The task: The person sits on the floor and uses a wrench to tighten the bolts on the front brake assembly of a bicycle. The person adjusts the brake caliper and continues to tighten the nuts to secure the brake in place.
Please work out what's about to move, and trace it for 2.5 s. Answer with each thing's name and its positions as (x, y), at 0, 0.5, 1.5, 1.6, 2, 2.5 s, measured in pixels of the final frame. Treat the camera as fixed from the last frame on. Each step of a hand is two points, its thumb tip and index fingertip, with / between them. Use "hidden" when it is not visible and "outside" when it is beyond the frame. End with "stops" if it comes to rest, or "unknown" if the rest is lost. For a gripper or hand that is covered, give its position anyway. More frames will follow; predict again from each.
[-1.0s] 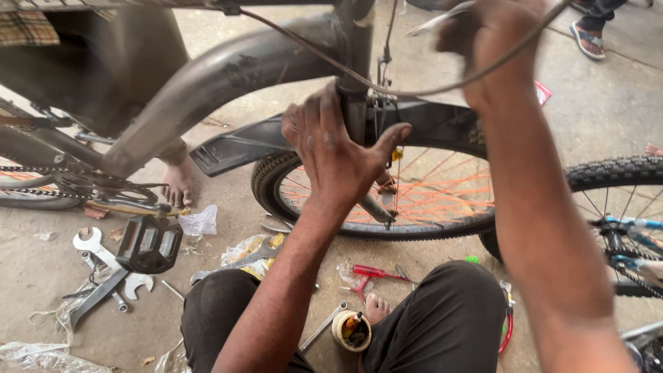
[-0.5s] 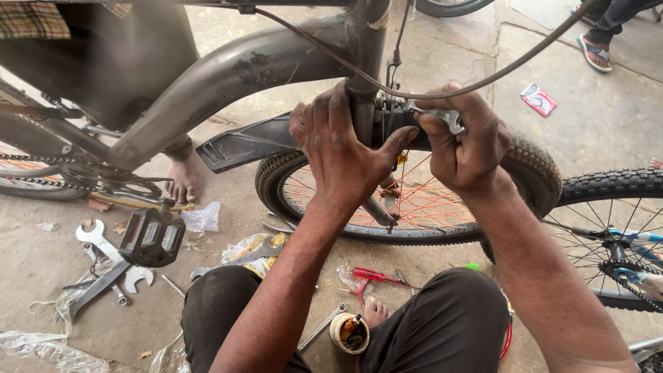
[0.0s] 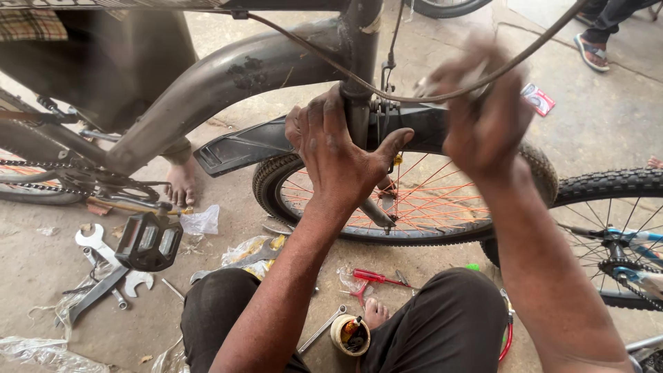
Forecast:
small silver wrench: (456, 83) (435, 118) (436, 60) (414, 62) (431, 121) (431, 82)
right hand: (450, 69)/(479, 32) (420, 128)/(433, 107) (425, 55)/(432, 33) (430, 19)/(428, 12) (415, 123)/(433, 101) (416, 83)/(413, 77)

